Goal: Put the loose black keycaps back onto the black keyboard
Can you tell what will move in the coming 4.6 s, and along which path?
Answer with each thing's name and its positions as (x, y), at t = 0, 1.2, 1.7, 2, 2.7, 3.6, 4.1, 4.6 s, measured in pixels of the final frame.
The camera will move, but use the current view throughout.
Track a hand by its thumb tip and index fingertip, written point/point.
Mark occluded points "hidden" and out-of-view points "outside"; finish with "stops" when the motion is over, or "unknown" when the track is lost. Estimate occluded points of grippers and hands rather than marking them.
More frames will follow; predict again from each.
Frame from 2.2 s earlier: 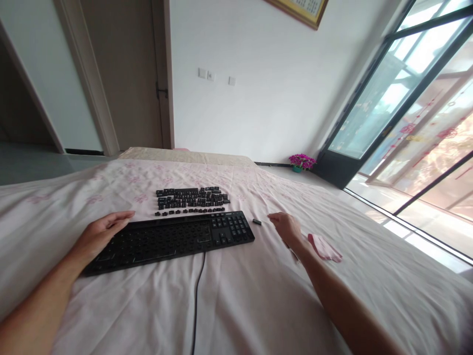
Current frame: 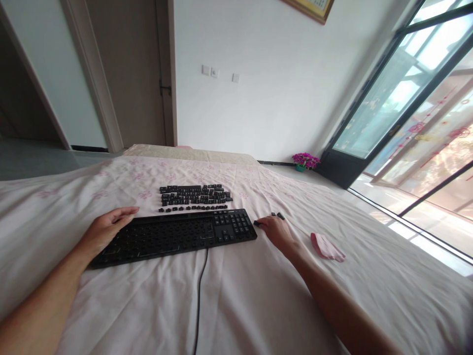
wide black keycap: (256, 224) (240, 235) (239, 235) (240, 235) (239, 237) hidden hidden hidden
small black keycap: (273, 214) (273, 214) (273, 214) (273, 214) (273, 214) (274, 213) (261, 215) (251, 232)
right hand: (262, 223)/(257, 222) (245, 237)/(238, 238) (246, 237)/(238, 239) (246, 236)/(239, 240) (250, 238)/(239, 240) (278, 212)/(273, 212) (264, 218)/(261, 216) (253, 234)/(250, 233)

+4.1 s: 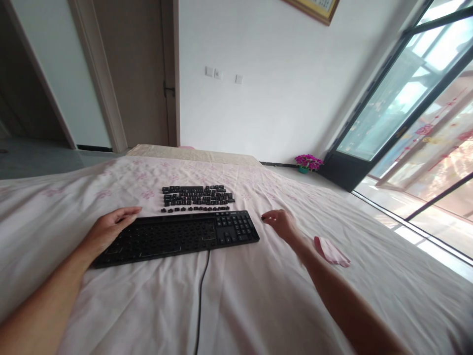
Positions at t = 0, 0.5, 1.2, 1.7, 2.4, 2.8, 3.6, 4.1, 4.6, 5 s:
small black keycap: (263, 217) (252, 234) (252, 235) (254, 227) (246, 235) (241, 241) (250, 235) stops
right hand: (265, 220)/(263, 217) (254, 236)/(252, 235) (254, 237)/(254, 237) (257, 230)/(254, 220) unknown

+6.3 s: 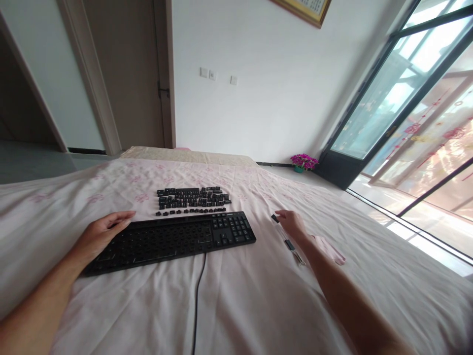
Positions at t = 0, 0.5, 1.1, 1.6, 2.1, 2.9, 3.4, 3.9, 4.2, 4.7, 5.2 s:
long black keycap: (275, 218) (262, 225) (262, 225) (256, 222) (253, 231) (251, 232) (250, 232) (249, 233) (249, 234) (248, 235) hidden
right hand: (279, 218)/(275, 213) (267, 223)/(259, 219) (266, 228)/(259, 225) (261, 228)/(252, 220) (256, 236)/(251, 227) stops

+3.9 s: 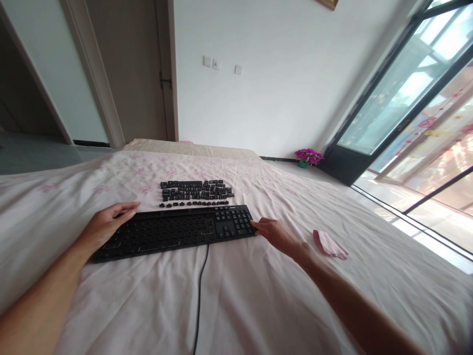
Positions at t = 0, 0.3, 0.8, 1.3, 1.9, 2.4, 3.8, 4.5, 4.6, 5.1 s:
black keyboard: (176, 230) (176, 230) (176, 230) (175, 230) (194, 231) (194, 233) (215, 221) stops
left hand: (137, 212)/(137, 205) (136, 212)/(137, 205) (136, 212)/(137, 205) (134, 210)/(137, 204) (148, 209)/(149, 194) (151, 212)/(151, 198) unknown

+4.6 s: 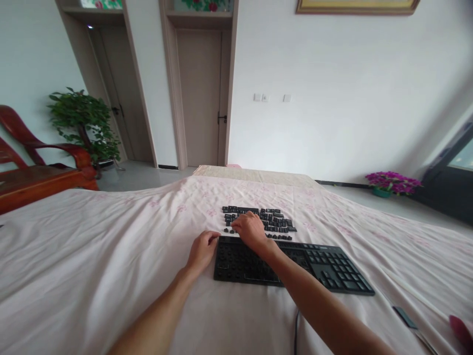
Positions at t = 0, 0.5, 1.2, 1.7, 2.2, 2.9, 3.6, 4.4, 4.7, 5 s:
small black keycap: (226, 230) (225, 229) (219, 233) (217, 230) (226, 232) (220, 238) stops
left hand: (216, 239)/(221, 235) (217, 238)/(222, 234) (216, 229)/(217, 230) (215, 227)/(213, 229) (216, 231)/(217, 231) (215, 239)/(222, 235) stops
right hand: (234, 226)/(232, 227) (227, 227)/(225, 230) (220, 233)/(219, 230) (219, 230)/(217, 229) (229, 231)/(226, 231) (225, 237)/(223, 236) (226, 242)/(223, 243) (227, 246)/(221, 244) (228, 247)/(222, 244) (224, 238)/(222, 239)

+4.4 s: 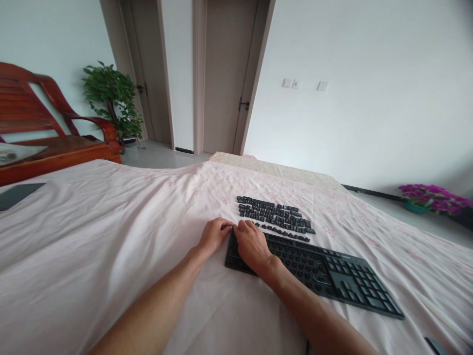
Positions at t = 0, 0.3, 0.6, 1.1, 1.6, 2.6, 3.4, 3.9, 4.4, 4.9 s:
small black keycap: hidden hidden hidden hidden hidden hidden hidden hidden (243, 218) (248, 230)
right hand: (242, 237)/(235, 233) (243, 238)/(236, 234) (239, 229)/(236, 229) (238, 226)/(236, 228) (239, 227)/(238, 231) (253, 228)/(243, 225) (245, 219)/(243, 219) (244, 218)/(245, 222) (246, 219)/(243, 218) (251, 231)/(249, 232)

